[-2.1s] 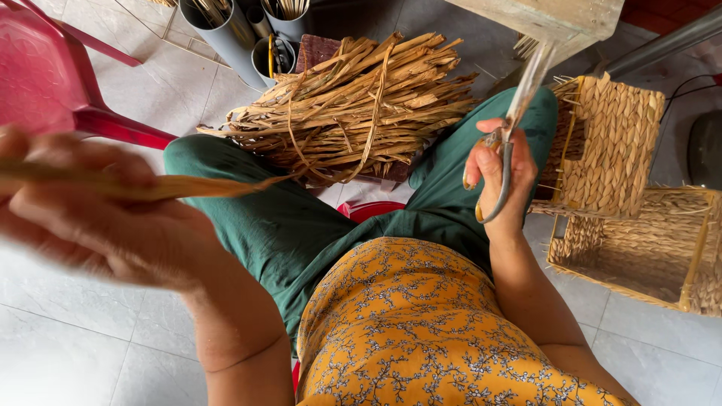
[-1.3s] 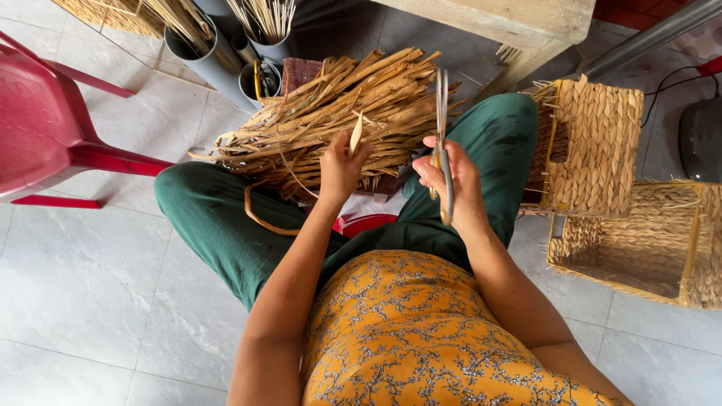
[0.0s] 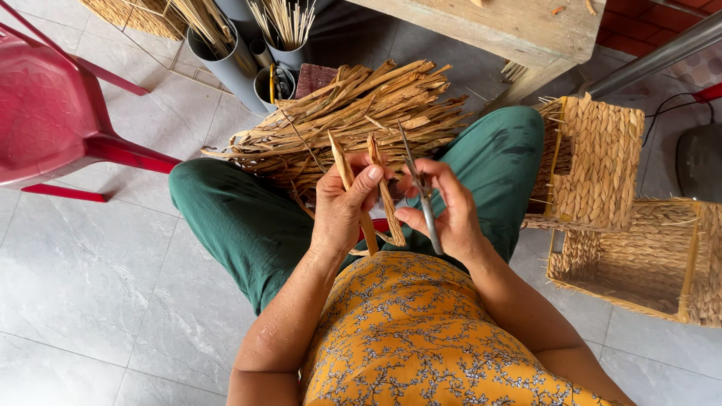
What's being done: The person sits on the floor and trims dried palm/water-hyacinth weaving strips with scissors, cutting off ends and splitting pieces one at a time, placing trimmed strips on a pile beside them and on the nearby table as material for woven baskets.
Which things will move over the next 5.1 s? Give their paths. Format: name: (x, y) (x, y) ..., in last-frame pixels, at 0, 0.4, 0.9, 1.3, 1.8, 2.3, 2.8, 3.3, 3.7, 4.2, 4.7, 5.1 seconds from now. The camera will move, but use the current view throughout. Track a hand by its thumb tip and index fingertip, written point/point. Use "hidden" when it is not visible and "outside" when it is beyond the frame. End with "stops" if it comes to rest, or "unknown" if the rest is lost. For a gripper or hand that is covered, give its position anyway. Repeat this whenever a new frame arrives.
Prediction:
large metal scissors: (420, 185) (405, 184) (409, 185) (443, 170) (462, 158) (449, 163) (462, 154) (502, 113) (440, 147) (403, 164) (414, 168) (477, 148)
handful of dried water-hyacinth strips: (367, 220) (369, 220) (373, 222) (355, 204) (184, 122) (317, 125) (317, 131) (335, 190) (351, 174) (358, 177) (364, 176) (263, 164)
left hand: (376, 169)/(379, 162) (387, 178)/(384, 171) (398, 182)/(394, 178) (351, 162)/(354, 161) (216, 87)/(191, 78) (345, 102)/(340, 108) (344, 114)/(333, 118) (372, 192)/(361, 172) (385, 158)/(383, 151) (386, 161)/(379, 164) (395, 168)/(391, 153) (267, 134)/(261, 118)
right hand: (396, 215)/(412, 168) (387, 217)/(403, 166) (390, 221)/(404, 177) (421, 197)/(426, 173) (443, 176)/(441, 160) (429, 186)/(441, 152) (438, 169)/(450, 140) (438, 150)/(472, 111) (401, 186)/(431, 126) (383, 208)/(401, 156) (393, 202)/(407, 163) (449, 168)/(458, 147)

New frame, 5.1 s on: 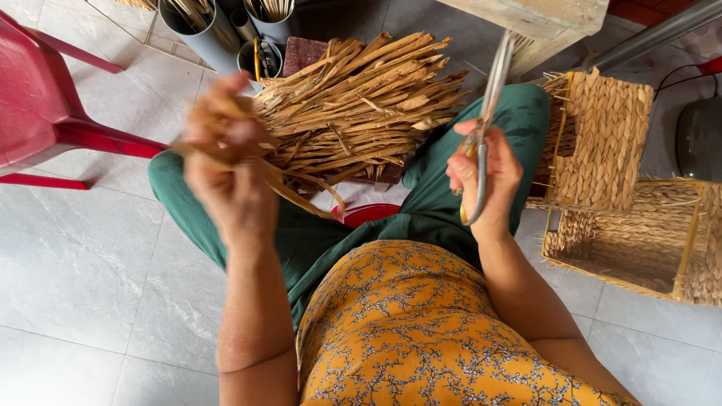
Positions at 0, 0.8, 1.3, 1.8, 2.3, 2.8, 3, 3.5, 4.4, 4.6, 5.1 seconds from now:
large metal scissors: (481, 133) (496, 128) (480, 118) (470, 115) (424, 137) (399, 153) (397, 152) (444, 146) (479, 131) (453, 134) (432, 130)
handful of dried water-hyacinth strips: (248, 158) (316, 151) (335, 142) (358, 165) (357, 157) (356, 157) (355, 157) (328, 157) (307, 134) (291, 136) (293, 118)
left hand: (251, 124)/(244, 107) (356, 125)/(348, 111) (359, 140)/(359, 130) (384, 167)/(379, 147) (382, 155)/(379, 155) (382, 153)/(384, 150) (383, 154)/(385, 151) (355, 148)/(345, 125) (340, 106)/(341, 99) (333, 119)/(323, 104) (322, 120)/(315, 105)
right hand: (450, 154)/(460, 132) (472, 148)/(471, 130) (444, 146)/(472, 106) (423, 152)/(449, 109) (398, 186)/(421, 127) (382, 200)/(398, 142) (384, 199)/(399, 147) (418, 172)/(429, 139) (450, 153)/(458, 130) (426, 160)/(438, 131) (407, 163)/(428, 125)

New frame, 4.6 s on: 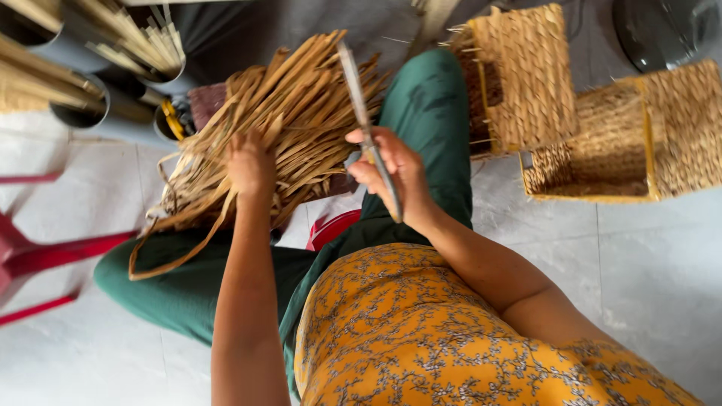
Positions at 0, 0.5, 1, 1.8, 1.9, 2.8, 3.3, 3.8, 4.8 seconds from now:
large metal scissors: (368, 135) (348, 138) (384, 115) (316, 171) (313, 178) (338, 177) (387, 125) (405, 113) (338, 124)
handful of dried water-hyacinth strips: (237, 180) (212, 177) (273, 215) (253, 206) (255, 205) (266, 204) (78, 225) (264, 162) (259, 211)
left hand: (271, 149)/(255, 138) (243, 166)/(229, 156) (296, 209)/(284, 192) (274, 195)/(272, 178) (277, 196)/(274, 179) (287, 195)/(284, 177) (148, 171)/(87, 171) (294, 123)/(283, 115) (295, 202)/(280, 187)
right hand: (353, 169)/(353, 137) (337, 179)/(341, 136) (346, 167)/(352, 113) (315, 229)/(313, 154) (314, 234)/(310, 161) (329, 214)/(328, 164) (371, 158)/(367, 126) (388, 147)/(386, 121) (309, 178)/(313, 121)

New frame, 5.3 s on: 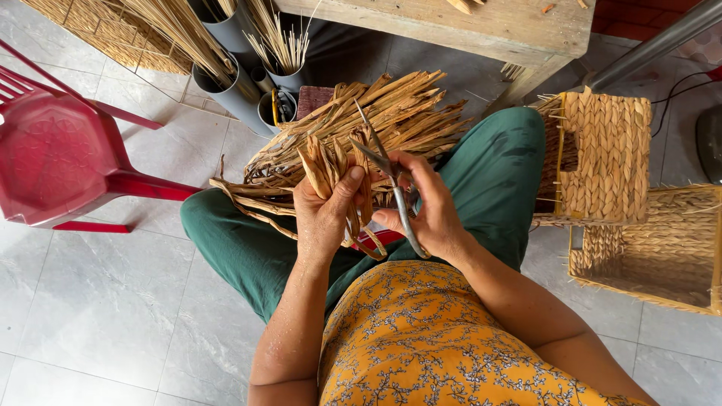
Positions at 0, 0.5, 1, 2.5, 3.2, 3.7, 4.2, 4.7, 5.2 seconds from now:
large metal scissors: (390, 170) (389, 176) (419, 168) (477, 138) (608, 142) (632, 140) (531, 145) (504, 165) (497, 155)
handful of dried water-hyacinth strips: (333, 180) (342, 181) (308, 171) (396, 178) (473, 166) (563, 125) (472, 149) (409, 164) (353, 204)
left hand: (356, 172)/(360, 168) (368, 177)/(372, 173) (332, 154)/(334, 143) (520, 213)/(522, 170) (310, 125)/(340, 87) (266, 138)/(277, 138) (410, 158)/(456, 140) (304, 100)/(315, 78) (303, 124)/(311, 101)
right hand: (374, 215)/(390, 156) (372, 219)/(385, 166) (396, 199)/(405, 164) (441, 179)/(426, 135) (521, 181)/(550, 144) (618, 132)/(649, 114) (506, 160)/(531, 139) (465, 211)/(464, 204) (493, 181)/(490, 151)

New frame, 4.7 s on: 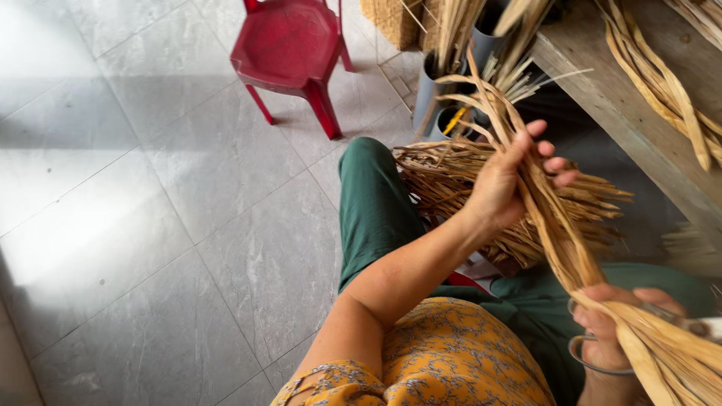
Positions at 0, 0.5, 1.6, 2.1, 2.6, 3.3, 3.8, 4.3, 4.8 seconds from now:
large metal scissors: (660, 319) (646, 305) (644, 315) (642, 317) (645, 316) (560, 291) (572, 290) (554, 279) (589, 302)
handful of dried water-hyacinth strips: (564, 248) (498, 240) (465, 238) (466, 240) (460, 241) (466, 239) (453, 231) (449, 232) (428, 199)
left hand: (520, 134)/(541, 125) (520, 151)/(536, 139) (489, 250)/(494, 232) (486, 249)/(507, 229) (496, 247)/(504, 225) (505, 244)/(514, 224) (469, 234)/(478, 246) (466, 238)/(458, 252) (431, 177)/(457, 182)
right hand: (576, 326)/(588, 319) (624, 323)/(637, 296) (621, 341)/(628, 299) (606, 349)/(640, 311) (608, 345)/(642, 305) (534, 325)/(568, 286) (551, 322)/(564, 278) (541, 307)/(554, 266) (597, 338)/(558, 288)

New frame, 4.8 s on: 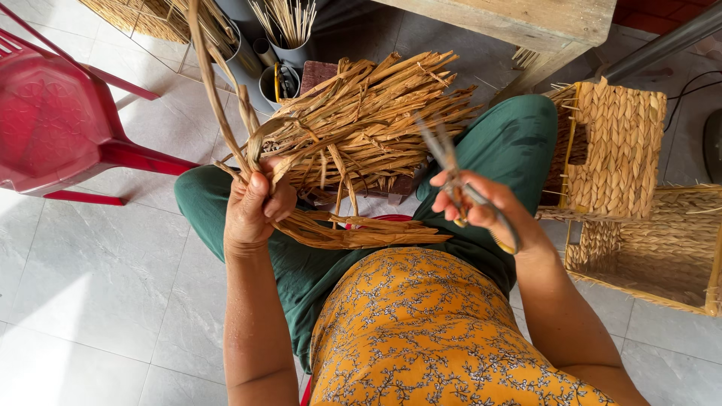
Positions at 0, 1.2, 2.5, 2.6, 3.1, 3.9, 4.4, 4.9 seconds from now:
large metal scissors: (458, 182) (498, 138) (361, 180) (372, 156) (452, 141) (522, 129) (426, 142) (358, 130)
handful of dried water-hyacinth strips: (271, 197) (248, 205) (285, 214) (282, 216) (256, 222) (266, 207) (242, 199) (263, 165)
left hand: (255, 178)/(285, 162) (212, 193)/(235, 178) (270, 207)/(307, 193) (270, 217)/(308, 204) (243, 222)/(267, 209) (253, 196)/(280, 187) (168, 161)/(207, 150) (217, 120)/(254, 110)
right hand: (475, 212)/(435, 183) (459, 166)/(497, 113) (392, 173)/(355, 191) (391, 162)/(360, 172) (422, 168)/(446, 126) (494, 149)/(503, 127) (426, 163)/(434, 132) (371, 143)/(364, 115)

